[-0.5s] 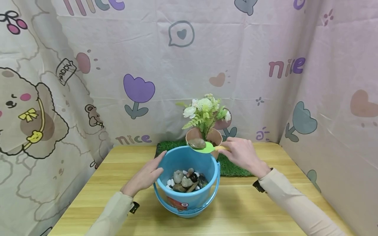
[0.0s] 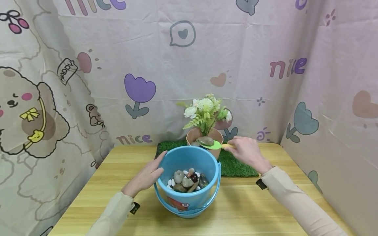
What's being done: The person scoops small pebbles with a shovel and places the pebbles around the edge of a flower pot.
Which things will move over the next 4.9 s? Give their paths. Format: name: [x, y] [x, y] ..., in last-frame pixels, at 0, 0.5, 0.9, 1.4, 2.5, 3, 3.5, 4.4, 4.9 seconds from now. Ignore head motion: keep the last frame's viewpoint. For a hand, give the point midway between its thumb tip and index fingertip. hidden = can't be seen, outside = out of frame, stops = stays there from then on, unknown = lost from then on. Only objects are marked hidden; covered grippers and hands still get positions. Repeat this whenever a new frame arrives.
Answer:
green shovel with orange handle: [217, 146] [220, 142] [214, 142] [211, 145] [215, 140] [216, 137] [212, 139] [201, 146] [199, 157]
large brown oval pebble: [206, 141] [209, 138] [203, 140] [200, 144] [197, 145] hidden hidden hidden hidden
right hand: [223, 149] [226, 146] [219, 144] [214, 145] [221, 139] [223, 136] [221, 141] [212, 151] [210, 160]

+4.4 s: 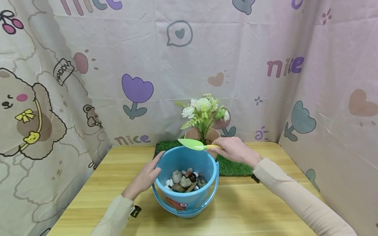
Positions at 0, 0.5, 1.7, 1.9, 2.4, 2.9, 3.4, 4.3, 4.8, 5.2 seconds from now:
green shovel with orange handle: [198, 146] [197, 157] [199, 169] [200, 173] [200, 181] [197, 171] [195, 167] [193, 163] stops
tan triangular pebble: [185, 182] [185, 182] [185, 182] [185, 182] [185, 182] [185, 171] [182, 167] [179, 160] [176, 160] [175, 157]
right hand: [210, 151] [208, 159] [208, 169] [210, 171] [207, 176] [203, 171] [202, 168] [200, 166] stops

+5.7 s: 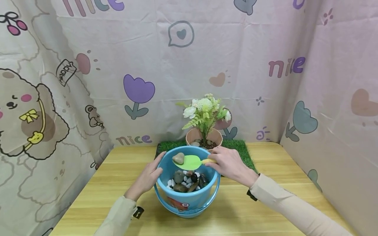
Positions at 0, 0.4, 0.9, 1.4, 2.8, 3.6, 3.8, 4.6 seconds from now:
green shovel with orange handle: [195, 162] [200, 158] [209, 150] [218, 146] [221, 142] [216, 147] [213, 147] [203, 158]
tan triangular pebble: [179, 158] [184, 153] [193, 144] [204, 139] hidden hidden hidden hidden
right hand: [204, 165] [208, 162] [216, 153] [225, 151] [230, 150] [223, 153] [220, 154] [211, 164]

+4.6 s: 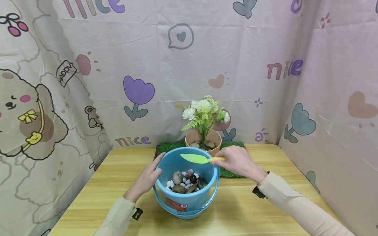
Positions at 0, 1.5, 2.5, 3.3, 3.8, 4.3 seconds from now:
green shovel with orange handle: [202, 159] [201, 179] [201, 177] [198, 174] [195, 173] [193, 170]
glossy dark red pebble: [193, 179] [193, 179] [194, 174] [192, 173] [190, 172] [185, 169]
right hand: [210, 165] [205, 175] [202, 173] [200, 171] stops

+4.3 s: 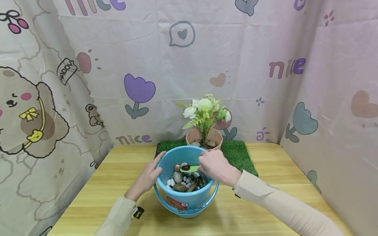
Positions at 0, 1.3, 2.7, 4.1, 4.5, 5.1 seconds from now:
green shovel with orange handle: [194, 169] [191, 161] [188, 163] [199, 154] [204, 147] [210, 142]
glossy dark red pebble: [185, 168] [178, 158] [174, 162] [190, 153] [194, 146] [202, 140]
small pale gray pebble: [184, 165] [174, 155] [169, 159] [183, 151] [188, 143] [197, 138]
right hand: [199, 170] [199, 164] [195, 163] [207, 156] [211, 150] [215, 146]

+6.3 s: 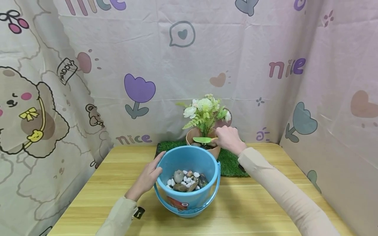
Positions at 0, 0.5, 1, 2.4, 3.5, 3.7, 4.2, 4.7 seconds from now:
green shovel with orange handle: [207, 140] [206, 140] [204, 142] [195, 160] [196, 175] [194, 175] stops
right hand: [213, 142] [212, 144] [210, 147] [203, 163] [203, 174] [202, 173] [200, 173] [199, 171]

